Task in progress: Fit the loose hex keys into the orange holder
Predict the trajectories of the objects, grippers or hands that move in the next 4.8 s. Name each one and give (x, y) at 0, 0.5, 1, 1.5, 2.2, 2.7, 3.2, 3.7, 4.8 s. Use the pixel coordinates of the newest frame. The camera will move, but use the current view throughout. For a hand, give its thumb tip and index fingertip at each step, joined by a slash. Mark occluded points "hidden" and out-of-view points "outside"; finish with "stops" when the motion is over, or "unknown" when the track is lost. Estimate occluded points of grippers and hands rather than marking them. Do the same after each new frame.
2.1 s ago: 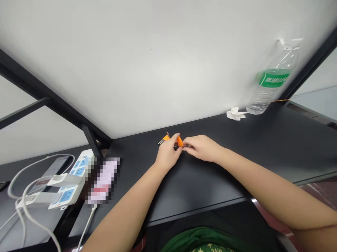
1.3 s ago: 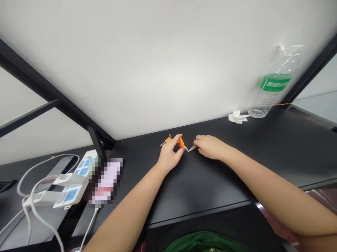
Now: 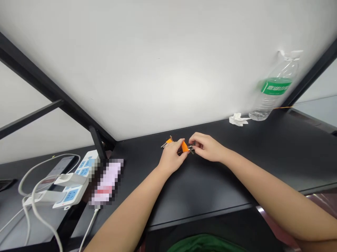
orange hex key holder: (185, 146) (186, 147) (182, 145) (183, 145) (189, 152) (186, 147) stops
silver hex key: hidden hidden (196, 147) (190, 142) (190, 146) (190, 149) hidden hidden hidden
silver hex key: hidden hidden hidden hidden hidden hidden (194, 147) (196, 149) (189, 141)
right hand: (195, 148)/(191, 147) (195, 147)/(191, 151) (204, 148)/(204, 151) (198, 141)/(195, 144) (194, 151)/(190, 155) (194, 148)/(191, 150) (202, 148)/(201, 148) (202, 149)/(203, 151) (197, 142)/(192, 143)

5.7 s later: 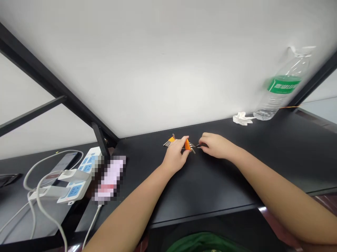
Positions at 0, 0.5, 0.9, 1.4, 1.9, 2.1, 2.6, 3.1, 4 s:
right hand: (203, 146)/(202, 147) (205, 148)/(204, 149) (200, 141)/(196, 144) (200, 143)/(195, 145) (200, 142)/(196, 144) (199, 144)/(196, 147) (200, 142)/(197, 145) (200, 143)/(197, 145) (196, 142)/(198, 144)

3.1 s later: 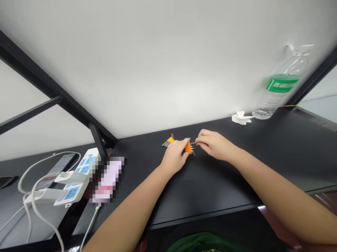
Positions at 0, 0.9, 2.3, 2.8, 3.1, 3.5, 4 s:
right hand: (199, 143)/(196, 146) (195, 143)/(196, 144) (202, 143)/(201, 144) (200, 140)/(197, 143) (199, 141)/(196, 143) (195, 145)/(191, 148) (192, 146)/(196, 144)

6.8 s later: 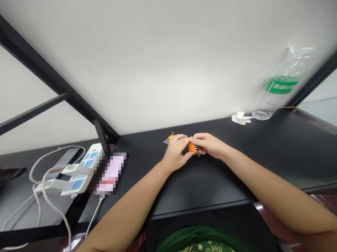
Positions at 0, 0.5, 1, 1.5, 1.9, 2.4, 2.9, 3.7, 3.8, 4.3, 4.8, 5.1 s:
orange hex key holder: (192, 147) (200, 135) (200, 128) (204, 130) (204, 130) (204, 130) (203, 130) (207, 136) (208, 136) (195, 170) (194, 175) (198, 174)
orange hex key holder: (171, 137) (171, 138) (176, 141) (185, 147) (187, 148) (180, 145) (176, 141) stops
bunch of small hex keys: (167, 141) (169, 141) (173, 144) (183, 149) (191, 146) (197, 141) stops
bunch of hex keys: (196, 148) (200, 140) (203, 133) (206, 127) (206, 127) (206, 127) (204, 127) (198, 146) (197, 149) (190, 170) (190, 178) (193, 177)
left hand: (193, 151)/(194, 139) (174, 141)/(171, 131) (180, 145)/(176, 140) (187, 151)/(185, 149) (190, 151)/(186, 148) (182, 148)/(181, 143) (176, 144)/(177, 137) (180, 143)/(179, 133) (189, 152)/(190, 137) (199, 184)/(193, 173) (199, 183)/(192, 176) (199, 181)/(193, 177)
right hand: (190, 140)/(195, 146) (198, 138)/(202, 140) (198, 133)/(197, 130) (185, 145)/(187, 145) (195, 143)/(194, 143) (203, 138)/(203, 139) (201, 131)/(202, 128) (205, 128)/(210, 132) (204, 134)/(208, 139) (198, 176)/(201, 173) (196, 172)/(200, 171) (202, 169)/(204, 172)

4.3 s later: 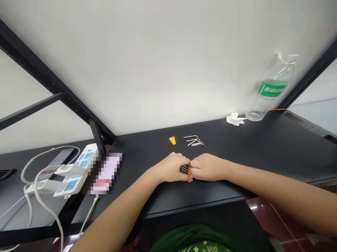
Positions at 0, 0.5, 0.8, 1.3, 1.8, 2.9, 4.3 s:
orange hex key holder: (189, 170) (188, 174) (192, 174) (191, 174) (191, 173) (178, 156) (181, 162)
bunch of hex keys: (184, 169) (184, 177) (186, 176) (200, 171) (213, 167) (214, 172) (214, 172)
left hand: (193, 183)/(187, 173) (193, 183)/(186, 176) (193, 181)/(187, 176) (193, 181)/(189, 174) (193, 180)/(191, 170) (179, 156)/(179, 153) (184, 159)/(182, 156)
right hand: (193, 176)/(195, 173) (190, 171)/(194, 171) (196, 169)/(199, 171) (210, 164)/(211, 167) (215, 157)/(218, 158) (216, 156)/(215, 157) (187, 157)/(186, 159)

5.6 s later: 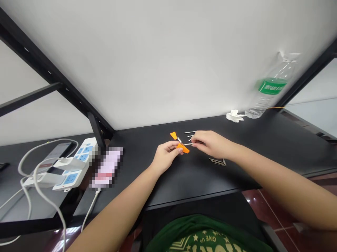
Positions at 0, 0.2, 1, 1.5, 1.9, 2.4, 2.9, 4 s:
silver hex key: hidden hidden (200, 148) (189, 138) (188, 141) (183, 146) hidden hidden
left hand: (183, 148)/(182, 145) (185, 151)/(184, 147) (183, 148)/(181, 145) (183, 148)/(184, 145) (182, 147)/(183, 144) (185, 152)/(179, 143) (185, 156)/(182, 143) (186, 158)/(183, 144)
right hand: (194, 144)/(194, 147) (193, 145)/(193, 147) (206, 147)/(206, 149) (188, 139)/(186, 130) (187, 140)/(186, 136) (185, 147)/(178, 141) (218, 156)/(217, 159) (190, 151)/(190, 155)

